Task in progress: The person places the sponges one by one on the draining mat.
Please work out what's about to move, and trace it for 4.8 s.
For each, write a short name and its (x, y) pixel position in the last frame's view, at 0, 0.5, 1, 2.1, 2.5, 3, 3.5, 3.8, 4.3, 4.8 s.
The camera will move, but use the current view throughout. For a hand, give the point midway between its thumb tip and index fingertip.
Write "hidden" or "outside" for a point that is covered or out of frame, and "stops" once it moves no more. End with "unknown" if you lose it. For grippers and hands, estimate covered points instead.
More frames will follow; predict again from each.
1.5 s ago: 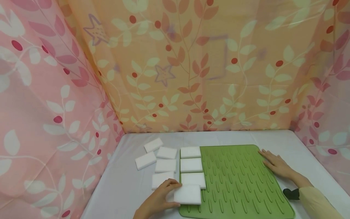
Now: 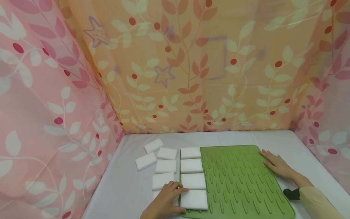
white rectangular sponge: (167, 200) (167, 200) (167, 200) (165, 198) (161, 195) (163, 185) (173, 176) (178, 173) (188, 168) (198, 164)
left hand: (187, 202) (177, 195) (165, 189) (159, 202) (156, 199) (157, 189) (167, 181) (173, 177) (182, 171) (192, 168)

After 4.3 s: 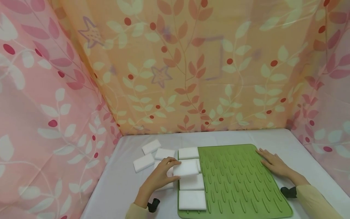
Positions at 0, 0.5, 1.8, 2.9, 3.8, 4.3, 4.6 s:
white rectangular sponge: (185, 168) (195, 165) (213, 156) (212, 155) stops
left hand: (180, 172) (190, 168) (209, 159) (208, 156) (205, 152) (195, 149) (185, 150)

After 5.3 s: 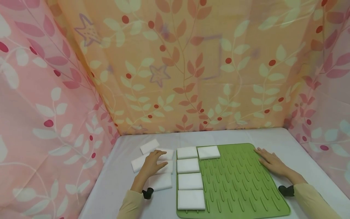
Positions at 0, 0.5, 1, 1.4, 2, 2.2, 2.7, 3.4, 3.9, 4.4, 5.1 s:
white rectangular sponge: (139, 163) (139, 163) (139, 163) (142, 163) (141, 162) (143, 161) (152, 158) (166, 157) (178, 156) (190, 156) (206, 160)
left hand: (166, 159) (151, 161) (140, 163) (136, 165) (135, 165) (137, 164) (146, 161) (160, 159) (172, 158) (184, 157) (200, 161)

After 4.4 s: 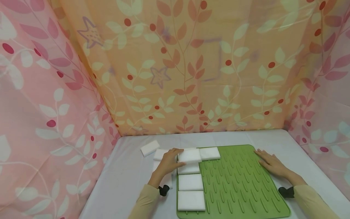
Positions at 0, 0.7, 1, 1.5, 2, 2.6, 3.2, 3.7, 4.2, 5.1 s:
white rectangular sponge: (190, 157) (206, 161) (211, 163) (213, 165) stops
left hand: (184, 158) (200, 162) (205, 163) (208, 165) (207, 167) (207, 167) (196, 161) (178, 153) (161, 149) (148, 148)

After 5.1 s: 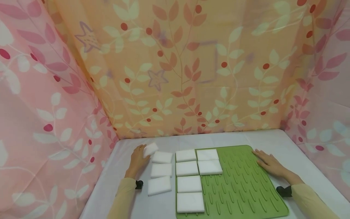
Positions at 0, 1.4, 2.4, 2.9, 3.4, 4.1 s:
white rectangular sponge: (149, 150) (148, 149) (149, 147) (158, 148) (169, 151) (180, 155)
left hand: (146, 151) (142, 153) (143, 151) (152, 151) (163, 154) (174, 158)

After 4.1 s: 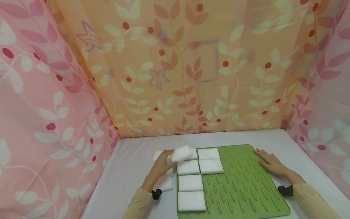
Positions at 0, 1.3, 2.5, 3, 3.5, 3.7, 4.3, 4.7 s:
white rectangular sponge: (181, 154) (209, 171) (216, 181) stops
left hand: (175, 157) (202, 172) (211, 182) (211, 183) (210, 184) (209, 184) (195, 177) (182, 178)

